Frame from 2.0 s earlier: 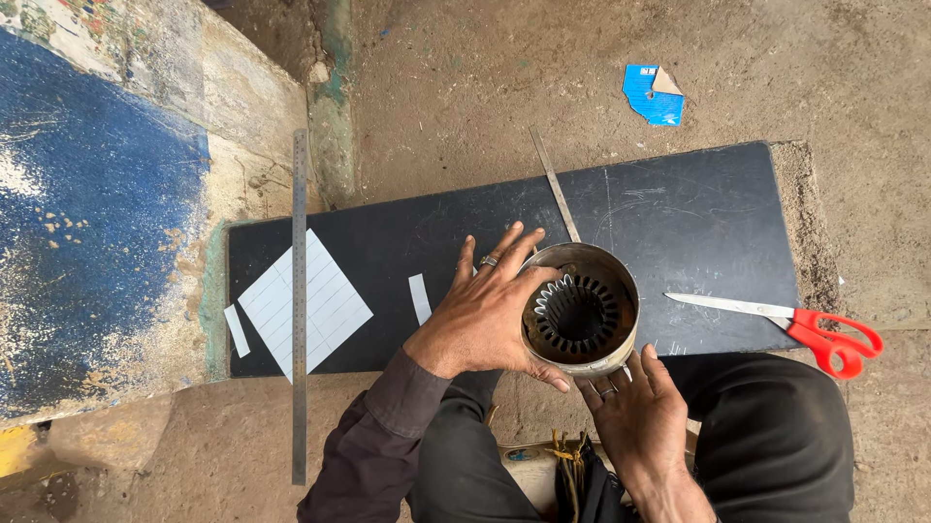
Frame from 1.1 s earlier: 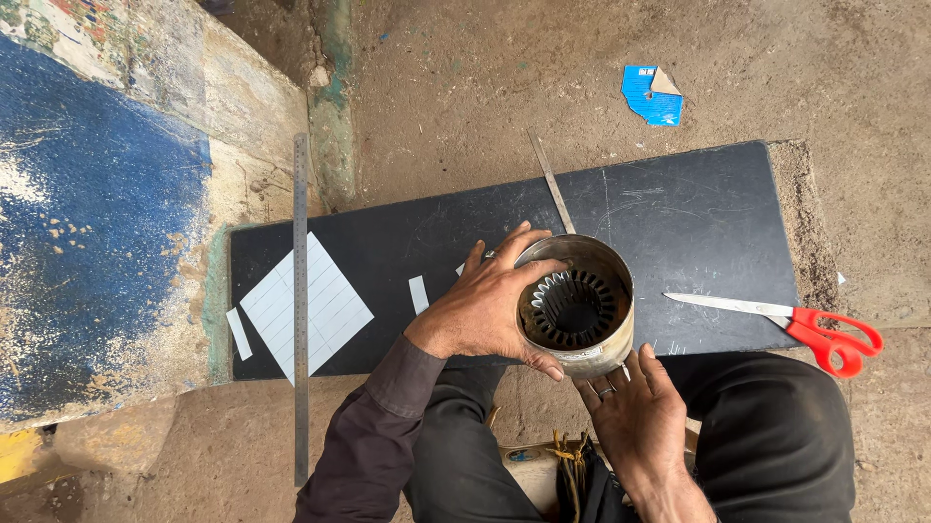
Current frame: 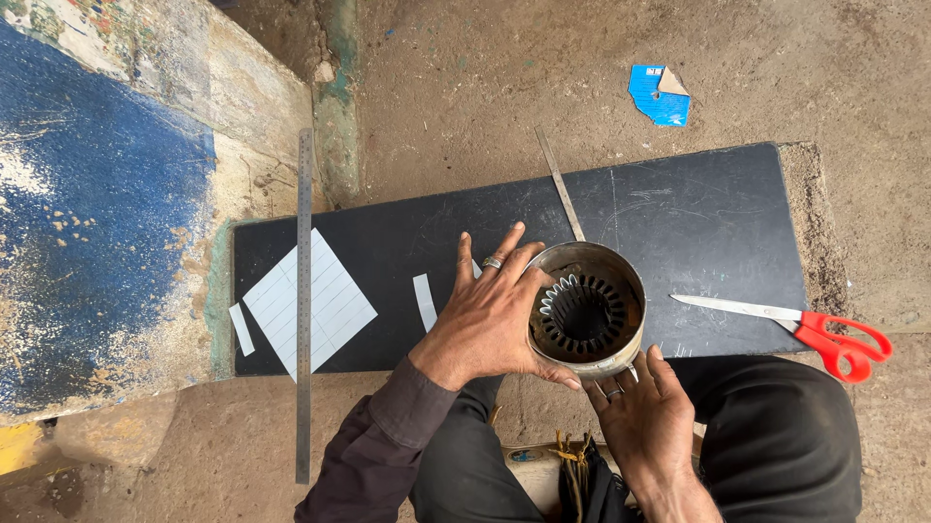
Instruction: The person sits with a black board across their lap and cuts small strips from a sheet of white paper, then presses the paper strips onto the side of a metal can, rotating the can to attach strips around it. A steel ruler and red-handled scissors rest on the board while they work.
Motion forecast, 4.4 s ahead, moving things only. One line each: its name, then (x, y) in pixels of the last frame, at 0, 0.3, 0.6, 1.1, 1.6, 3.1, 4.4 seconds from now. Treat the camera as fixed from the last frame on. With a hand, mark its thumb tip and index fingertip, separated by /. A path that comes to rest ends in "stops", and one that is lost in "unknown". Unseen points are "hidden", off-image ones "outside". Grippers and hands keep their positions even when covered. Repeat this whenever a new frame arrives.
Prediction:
cylindrical metal can with label: (585, 308) (582, 306) (582, 306) (580, 305) (579, 300) (557, 237) (554, 228)
left hand: (565, 400)/(543, 283) (563, 391)/(543, 279) (564, 392)/(558, 268) (559, 389)/(565, 276) (558, 379)/(556, 261) (514, 289)/(464, 249) (562, 285)/(508, 245)
right hand: (655, 350)/(625, 346) (656, 352)/(625, 348) (654, 350)/(622, 344) (655, 351)/(621, 344) (657, 350)/(622, 345) (615, 382)/(632, 345) (569, 283)/(619, 236)

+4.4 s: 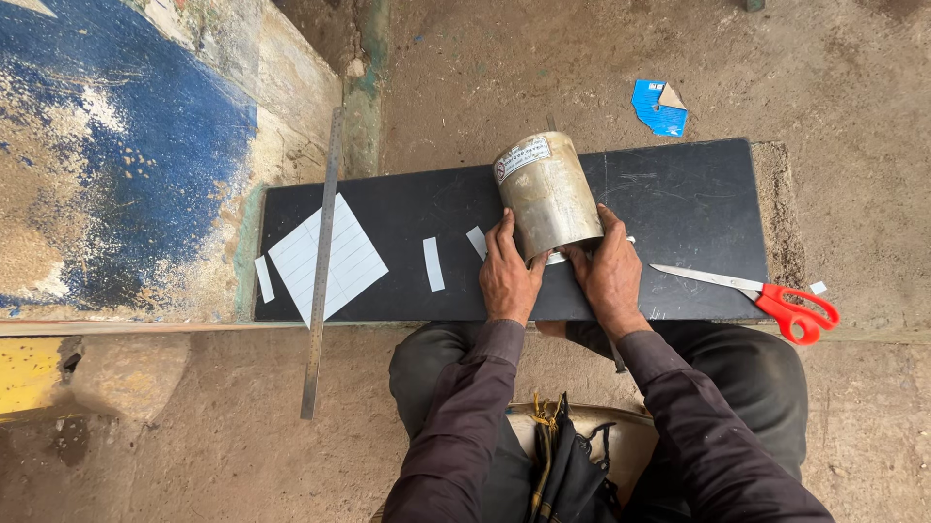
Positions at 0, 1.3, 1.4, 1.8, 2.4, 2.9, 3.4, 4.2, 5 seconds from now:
white paper strip: (433, 264) (443, 254) (447, 235) (611, 373) (606, 386) (602, 398) (596, 407) (598, 398) (601, 414)
left hand: (553, 249)/(508, 207) (450, 244)/(435, 252) (457, 240)/(443, 244) (641, 372)/(640, 373) (619, 358)/(619, 355) (597, 380)/(598, 369) (599, 387)/(602, 375) (596, 370)/(596, 366) (600, 392)/(602, 385)
right hand: (559, 245)/(604, 205) (694, 346)/(739, 303) (690, 355)/(724, 319) (603, 377)/(605, 353) (602, 351)/(602, 343) (614, 378)/(608, 363) (615, 389)/(614, 379) (613, 371)/(611, 362) (615, 398)/(615, 382)

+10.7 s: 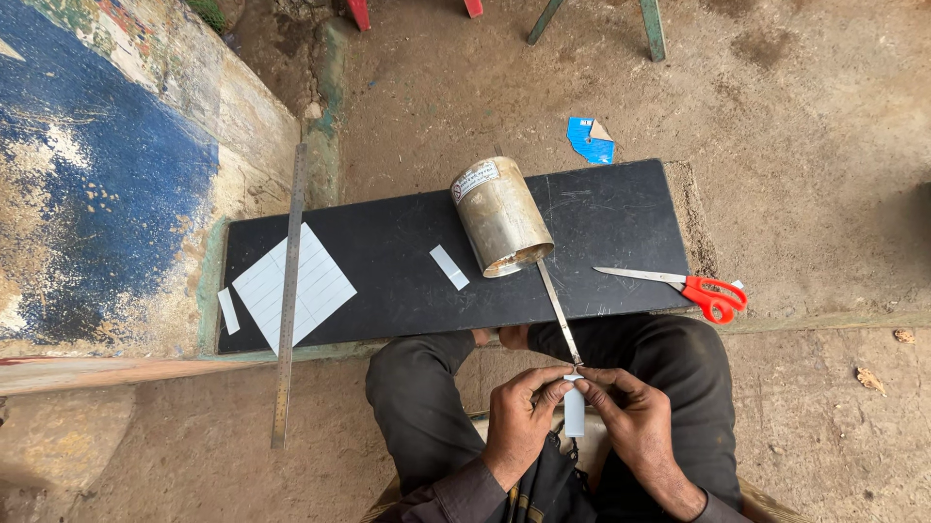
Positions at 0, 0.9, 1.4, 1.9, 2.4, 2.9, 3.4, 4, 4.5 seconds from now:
red-handled scissors: (684, 283) (684, 283) (684, 283) (684, 283) (698, 288) (704, 286) (704, 278) (689, 273) (689, 275)
white paper strip: (575, 408) (575, 413) (574, 414) (572, 410) (537, 303) (564, 273) (579, 270) stops
left hand: (570, 386)/(571, 372) (570, 385)/(569, 381) (572, 384)/(570, 380) (568, 383)/(571, 376) (571, 318)/(569, 309) (593, 290)/(587, 288) (597, 286)/(600, 272) (612, 305)/(600, 269) (611, 307)/(600, 271)
right hand: (585, 388)/(582, 374) (585, 388)/(581, 375) (584, 388)/(581, 377) (586, 386)/(583, 374) (633, 279)/(638, 256) (652, 263)/(648, 250) (635, 263)/(646, 259) (618, 264)/(625, 257) (615, 272)/(618, 265)

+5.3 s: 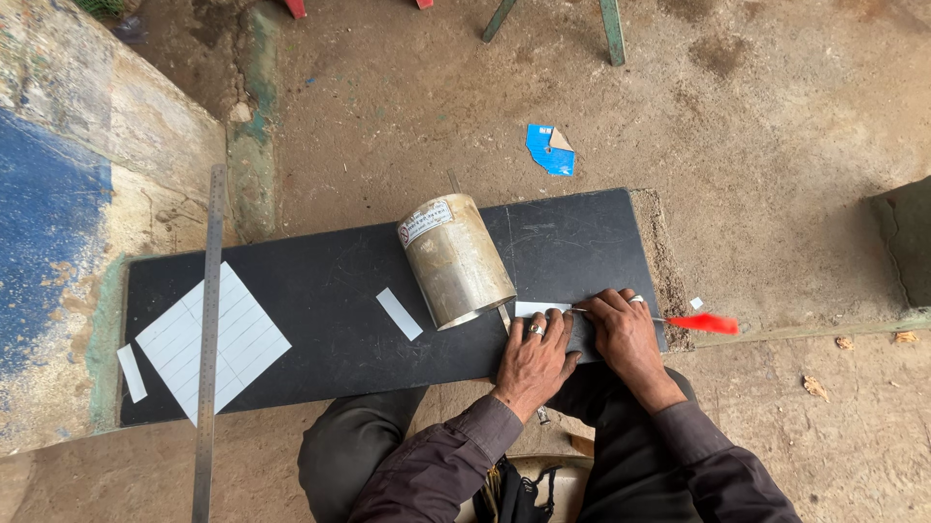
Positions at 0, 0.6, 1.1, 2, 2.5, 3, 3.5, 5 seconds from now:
red-handled scissors: (662, 320) (663, 317) (663, 321) (660, 315) (661, 319) (662, 322) (656, 320) (656, 301)
left hand: (578, 353)/(565, 312) (580, 354)/(565, 313) (578, 351)/(564, 309) (577, 361)/(557, 313) (578, 361)/(558, 313) (579, 361)/(559, 313) (580, 359)/(559, 310) (532, 328)/(527, 315)
right hand: (591, 314)/(581, 304) (590, 310)/(582, 300) (593, 309)/(582, 299) (596, 318)/(580, 309) (603, 326)/(582, 313) (609, 331)/(583, 316) (602, 321)/(585, 308) (565, 334)/(571, 327)

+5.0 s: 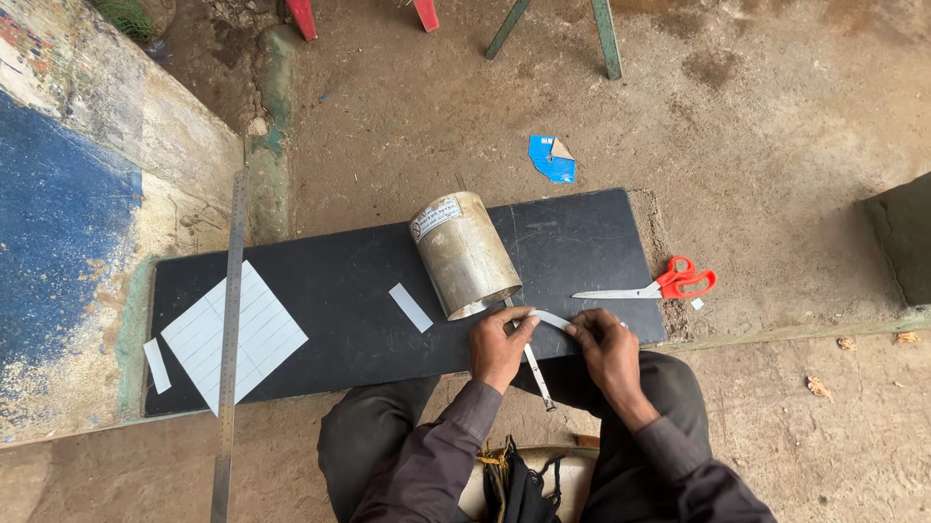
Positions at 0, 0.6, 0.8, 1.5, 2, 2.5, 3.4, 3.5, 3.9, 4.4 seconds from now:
red-handled scissors: (656, 289) (656, 289) (656, 289) (660, 290) (662, 308) (659, 322) (653, 305) stops
white paper strip: (551, 318) (558, 346) (557, 342) (540, 326) (530, 317) (541, 305) stops
left hand: (538, 320)/(532, 308) (564, 333)/(562, 323) (566, 331)/(564, 324) (555, 323)/(545, 321) (559, 335)/(550, 323) (590, 366)/(562, 308) stops
right hand: (569, 327)/(575, 320) (577, 332)/(579, 322) (577, 333)/(582, 326) (596, 302)/(594, 284) (597, 293)/(592, 284) (592, 298)/(585, 284) (585, 307)/(575, 297) (585, 308)/(575, 297) (584, 306)/(574, 296) (585, 297)/(574, 289)

